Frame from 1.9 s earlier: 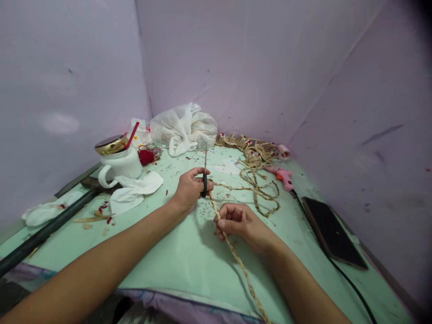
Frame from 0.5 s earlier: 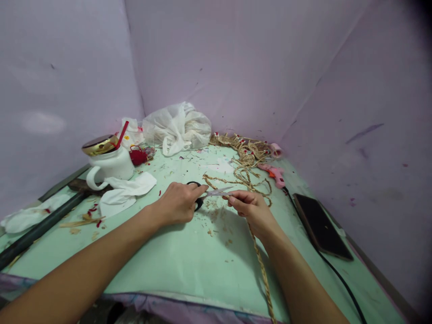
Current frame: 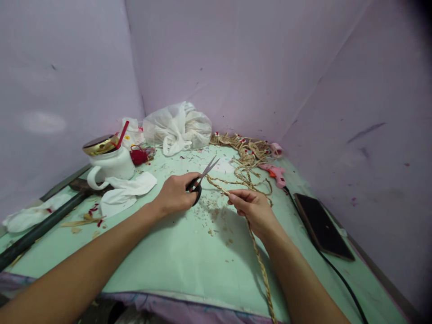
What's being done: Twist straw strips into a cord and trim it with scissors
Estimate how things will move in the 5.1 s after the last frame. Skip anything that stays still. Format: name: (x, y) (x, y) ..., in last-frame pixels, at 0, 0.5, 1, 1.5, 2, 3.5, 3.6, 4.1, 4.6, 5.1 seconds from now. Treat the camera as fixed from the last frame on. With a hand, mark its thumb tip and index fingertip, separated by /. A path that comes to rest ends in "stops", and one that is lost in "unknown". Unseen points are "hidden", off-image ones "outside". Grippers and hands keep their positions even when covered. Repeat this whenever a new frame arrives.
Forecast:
black-handled scissors: (202, 176) (206, 196) (205, 193) (204, 193) (205, 182) (206, 189) (205, 188) (200, 176) (210, 190) (210, 191)
twisted straw cord: (227, 194) (230, 191) (232, 190) (233, 190) (238, 189) (233, 186) (233, 186) (233, 187) (232, 192) (231, 193)
left hand: (196, 192)/(202, 184) (195, 205)/(205, 196) (191, 202)/(204, 192) (188, 200)/(201, 194) (192, 194)/(202, 186) (192, 200)/(204, 189) (192, 198)/(205, 190) (201, 193)/(203, 184) (199, 204)/(206, 187) (196, 204)/(207, 186)
right hand: (227, 196)/(226, 195) (229, 194)/(231, 193) (232, 193)/(234, 193) (233, 193)/(233, 192) (238, 188)/(237, 188) (234, 188)/(232, 185) (235, 188)/(233, 186) (235, 190)/(234, 188) (237, 197)/(230, 187) (235, 196)/(231, 190)

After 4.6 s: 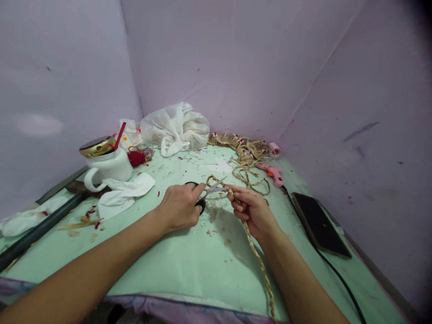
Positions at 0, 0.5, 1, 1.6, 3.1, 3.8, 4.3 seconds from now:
black-handled scissors: (208, 191) (209, 191) (206, 187) (190, 175) (208, 192) (200, 181) (208, 192)
twisted straw cord: (230, 192) (229, 193) (229, 192) (220, 197) (228, 192) stops
left hand: (197, 205)/(205, 188) (194, 205)/(205, 186) (196, 201)/(206, 191) (201, 183)/(196, 178) (194, 204)/(206, 194) (197, 195)/(201, 184) (195, 202)/(206, 192)
right hand: (235, 196)/(228, 188) (233, 196)/(229, 190) (233, 195)/(227, 187) (227, 205)/(223, 198) (230, 192)/(227, 187) (231, 200)/(219, 194) (222, 200)/(229, 195)

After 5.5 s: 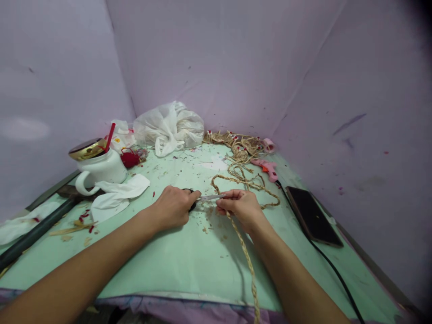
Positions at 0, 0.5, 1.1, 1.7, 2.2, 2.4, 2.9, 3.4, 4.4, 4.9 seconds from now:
black-handled scissors: (202, 199) (198, 179) (196, 181) (200, 194) (201, 197) (201, 197) (200, 199) (198, 184) (198, 183) (200, 179)
twisted straw cord: (221, 196) (210, 205) (204, 203) (214, 196) (214, 198) (213, 198) (213, 201) (215, 198) (202, 209) (207, 202)
left hand: (183, 206)/(197, 199) (209, 193)/(202, 180) (204, 194)/(201, 185) (189, 206)/(203, 189) (189, 209)/(205, 191) (188, 210)/(205, 191) (184, 209)/(204, 194) (188, 199)/(200, 189) (206, 197)/(203, 186) (208, 191)/(204, 183)
right hand: (216, 203)/(222, 198) (207, 212)/(213, 206) (204, 206)/(201, 209) (213, 202)/(213, 198) (213, 204)/(213, 200) (214, 204)/(212, 200) (213, 207)/(212, 204) (214, 204)/(215, 199) (202, 215)/(205, 214) (208, 203)/(210, 203)

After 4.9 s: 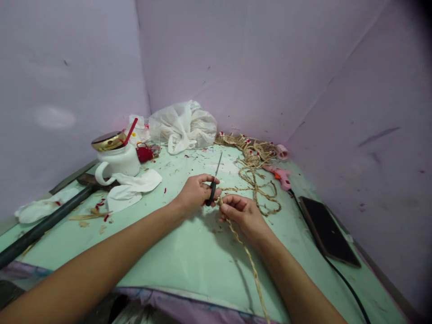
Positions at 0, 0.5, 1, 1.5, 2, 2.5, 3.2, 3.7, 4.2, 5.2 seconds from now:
black-handled scissors: (214, 180) (219, 191) (218, 193) (213, 180) (216, 190) (214, 194) (214, 192) (206, 178) (196, 166) (204, 170)
twisted straw cord: (221, 203) (235, 190) (233, 194) (234, 188) (234, 193) (229, 195) (229, 197) (219, 207) (217, 202) (214, 203)
left hand: (222, 192)/(218, 184) (207, 205)/(219, 187) (203, 205)/(219, 193) (208, 197)/(214, 184) (205, 203)/(217, 187) (198, 203)/(215, 188) (198, 201)/(211, 201) (216, 190)/(211, 183) (210, 180)/(204, 167) (212, 183)/(206, 172)
right hand: (222, 205)/(223, 205) (236, 196)/(232, 185) (233, 199)/(229, 196) (235, 197)/(233, 188) (238, 204)/(228, 189) (238, 210)/(224, 197) (239, 210)/(225, 199) (231, 223)/(213, 210) (228, 225)/(209, 211) (216, 208)/(212, 206)

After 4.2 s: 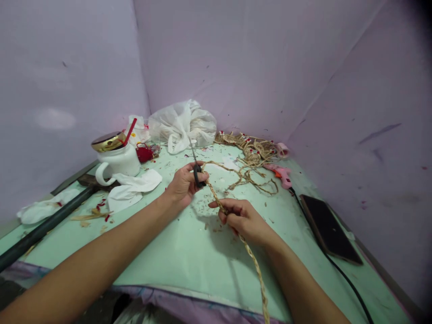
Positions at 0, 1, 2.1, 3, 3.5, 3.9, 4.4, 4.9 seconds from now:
black-handled scissors: (196, 165) (204, 169) (217, 194) (208, 178) (220, 186) (224, 192) (226, 196) (221, 194)
twisted straw cord: (217, 201) (214, 202) (231, 194) (228, 192) (224, 195) (230, 195) (232, 192) (236, 194)
left hand: (209, 179)/(204, 166) (212, 182)/(206, 171) (204, 206)/(218, 188) (218, 194)/(214, 183) (226, 204)/(221, 189) (228, 212)/(226, 196) (227, 212)/(227, 197) (212, 207)/(220, 188)
right hand: (228, 223)/(209, 210) (216, 206)/(212, 205) (231, 200)/(226, 194) (228, 197)/(224, 189) (225, 195)/(222, 195) (231, 193)/(233, 200) (233, 192)/(236, 193) (235, 193)/(237, 190)

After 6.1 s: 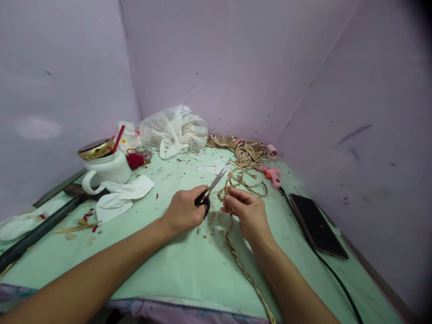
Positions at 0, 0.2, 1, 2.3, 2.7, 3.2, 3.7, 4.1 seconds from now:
black-handled scissors: (209, 189) (211, 192) (212, 193) (210, 196) (208, 192) (199, 182) (218, 191) (192, 170)
twisted straw cord: (225, 193) (225, 193) (223, 198) (221, 197) (220, 196) (220, 209) (224, 202) (205, 209)
left hand: (202, 205)/(210, 199) (202, 207)/(210, 187) (196, 205)/(210, 188) (194, 208)/(210, 192) (197, 204)/(208, 198) (208, 197)/(204, 187) (219, 205)/(217, 196) (205, 186)/(197, 172)
right hand: (224, 196)/(226, 190) (223, 197)/(224, 191) (223, 201)/(221, 195) (220, 203)/(218, 197) (220, 201)/(221, 196) (214, 205)/(208, 206) (202, 213)/(206, 220) (210, 213)/(208, 215)

